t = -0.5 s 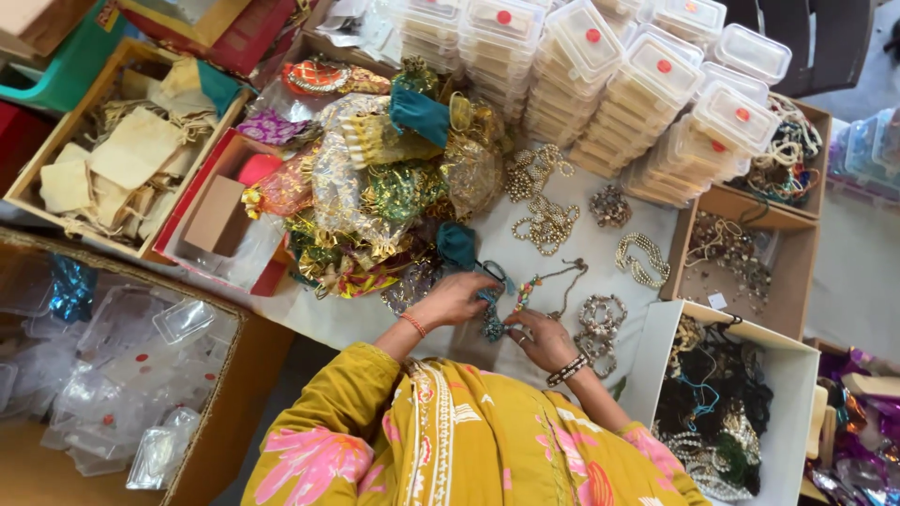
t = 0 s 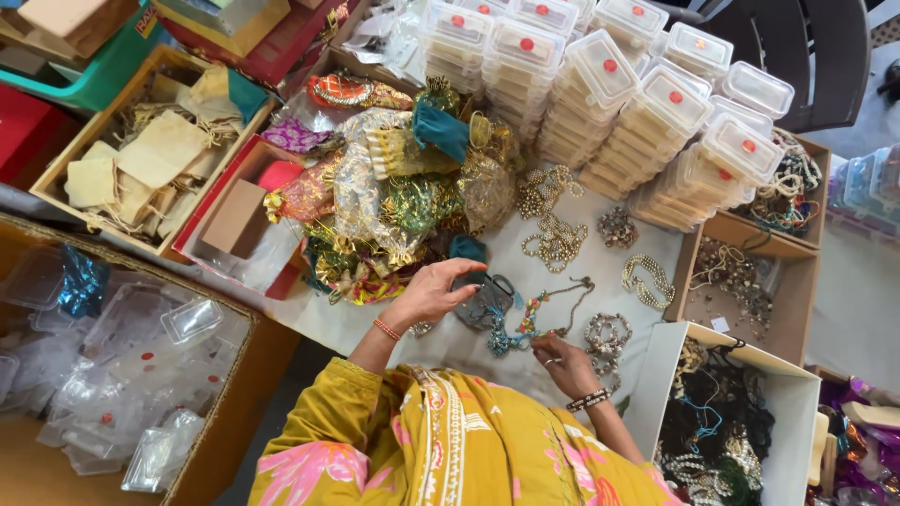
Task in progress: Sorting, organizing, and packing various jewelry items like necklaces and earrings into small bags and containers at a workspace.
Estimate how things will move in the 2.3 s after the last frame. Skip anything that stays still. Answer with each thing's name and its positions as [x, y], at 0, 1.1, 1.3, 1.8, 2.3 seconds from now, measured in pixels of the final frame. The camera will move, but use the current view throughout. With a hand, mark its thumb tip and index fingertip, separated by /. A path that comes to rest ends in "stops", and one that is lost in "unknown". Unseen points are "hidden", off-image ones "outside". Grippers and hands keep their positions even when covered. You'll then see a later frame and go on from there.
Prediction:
left hand: [475, 291]/[482, 268] [373, 93]/[370, 93] [393, 82]/[388, 89] [393, 62]/[389, 77] [346, 101]/[339, 110]
right hand: [537, 354]/[534, 345] [539, 332]/[536, 348] [536, 326]/[534, 343] stops

